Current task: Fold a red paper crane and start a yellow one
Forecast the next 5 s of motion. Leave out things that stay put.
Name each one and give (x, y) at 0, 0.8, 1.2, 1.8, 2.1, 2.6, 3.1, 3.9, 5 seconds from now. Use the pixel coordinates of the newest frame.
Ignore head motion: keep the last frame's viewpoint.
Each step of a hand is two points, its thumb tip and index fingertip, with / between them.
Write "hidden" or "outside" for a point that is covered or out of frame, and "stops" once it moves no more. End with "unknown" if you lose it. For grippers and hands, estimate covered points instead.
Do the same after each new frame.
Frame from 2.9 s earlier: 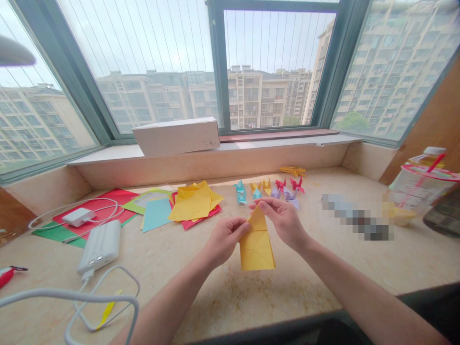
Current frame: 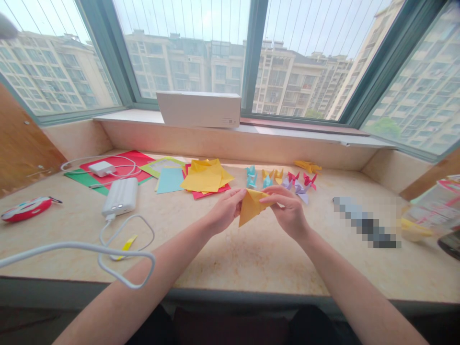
yellow origami paper: (251, 205) (265, 204) (264, 202) (266, 208) (267, 207) (267, 208) (266, 204) (263, 195) (257, 189)
left hand: (251, 189)/(259, 198) (258, 195)/(259, 207) (258, 194)/(257, 201) (260, 201)/(259, 208) (259, 203)/(259, 209) (260, 205)/(260, 210) (258, 201)/(257, 207) (253, 190)/(253, 195) (250, 187)/(246, 188)
right hand: (268, 199)/(260, 204) (275, 188)/(275, 180) (272, 188)/(268, 186) (274, 187)/(266, 188) (276, 187)/(267, 187) (277, 186)/(269, 190) (282, 183)/(267, 183) (266, 193)/(262, 198) (260, 195)/(255, 210)

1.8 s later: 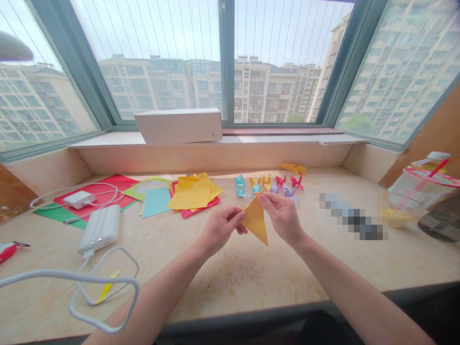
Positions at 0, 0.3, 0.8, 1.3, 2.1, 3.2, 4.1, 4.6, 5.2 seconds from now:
yellow origami paper: (255, 218) (256, 218) (256, 219) (255, 214) (251, 205) (244, 200) (241, 198) (244, 203) (247, 209)
left hand: (248, 213)/(249, 219) (248, 215)/(249, 220) (249, 217)/(250, 221) (247, 213)/(247, 219) (240, 203)/(241, 207) (237, 200)/(234, 201) (245, 208)/(241, 210) (245, 210)/(238, 207) (243, 212)/(244, 200)
right hand: (260, 197)/(253, 199) (262, 196)/(253, 198) (262, 196)/(256, 200) (266, 192)/(254, 193) (253, 203)/(251, 208) (248, 207)/(245, 222) (246, 211)/(236, 209) (250, 212)/(241, 202) (250, 208)/(248, 202)

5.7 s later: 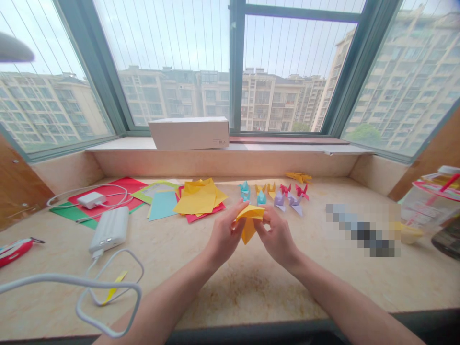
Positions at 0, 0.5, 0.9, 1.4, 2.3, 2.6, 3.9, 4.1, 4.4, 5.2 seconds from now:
yellow origami paper: (249, 219) (244, 222) (251, 223) (255, 221) (251, 225) (254, 217) (252, 229) (249, 229) (246, 225) (240, 226)
left hand: (246, 216)/(249, 204) (246, 222)/(243, 203) (244, 221)/(250, 205) (252, 215)/(251, 207) (245, 210)/(245, 221) (253, 217)/(254, 218) (252, 220)/(253, 227) (250, 217)/(249, 226) (244, 215)/(238, 229) (238, 219)/(230, 231)
right hand: (254, 218)/(254, 213) (249, 227)/(249, 220) (260, 216)/(258, 214) (267, 220)/(261, 228) (257, 213)/(254, 213) (262, 206)/(259, 206) (254, 214)/(251, 221) (253, 217)/(249, 224) (268, 201)/(258, 207) (306, 184)/(300, 180)

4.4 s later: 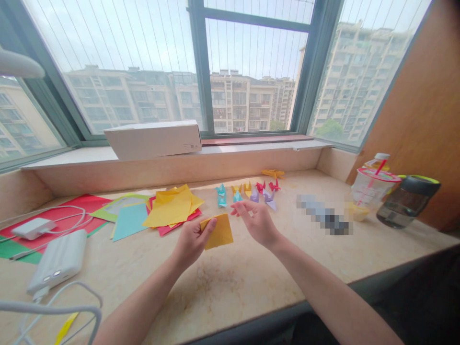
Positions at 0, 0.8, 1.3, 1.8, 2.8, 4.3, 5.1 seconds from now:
yellow origami paper: (218, 231) (214, 233) (214, 238) (215, 238) (218, 239) (220, 241) (222, 242)
left hand: (216, 221)/(212, 236) (211, 226)/(204, 240) (211, 228)/(208, 241) (211, 229)/(209, 241) (214, 231)/(208, 245) (216, 233)/(210, 247) (216, 234)/(210, 249)
right hand: (237, 205)/(230, 211) (279, 181)/(274, 178) (281, 183)/(277, 184) (283, 183)/(281, 184) stops

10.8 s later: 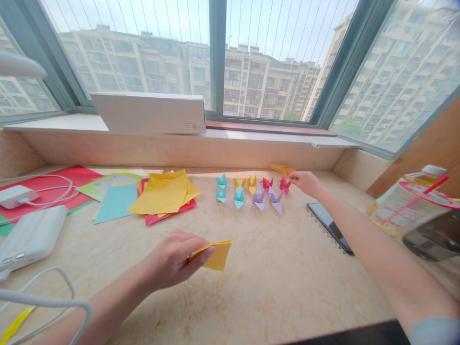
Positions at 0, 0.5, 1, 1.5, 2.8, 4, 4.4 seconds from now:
right hand: (291, 180)/(286, 180) (290, 181)/(284, 175) (289, 182)/(285, 181) (289, 183)/(284, 177) (291, 182)/(286, 183) (292, 189)/(284, 191) (297, 192)/(288, 193)

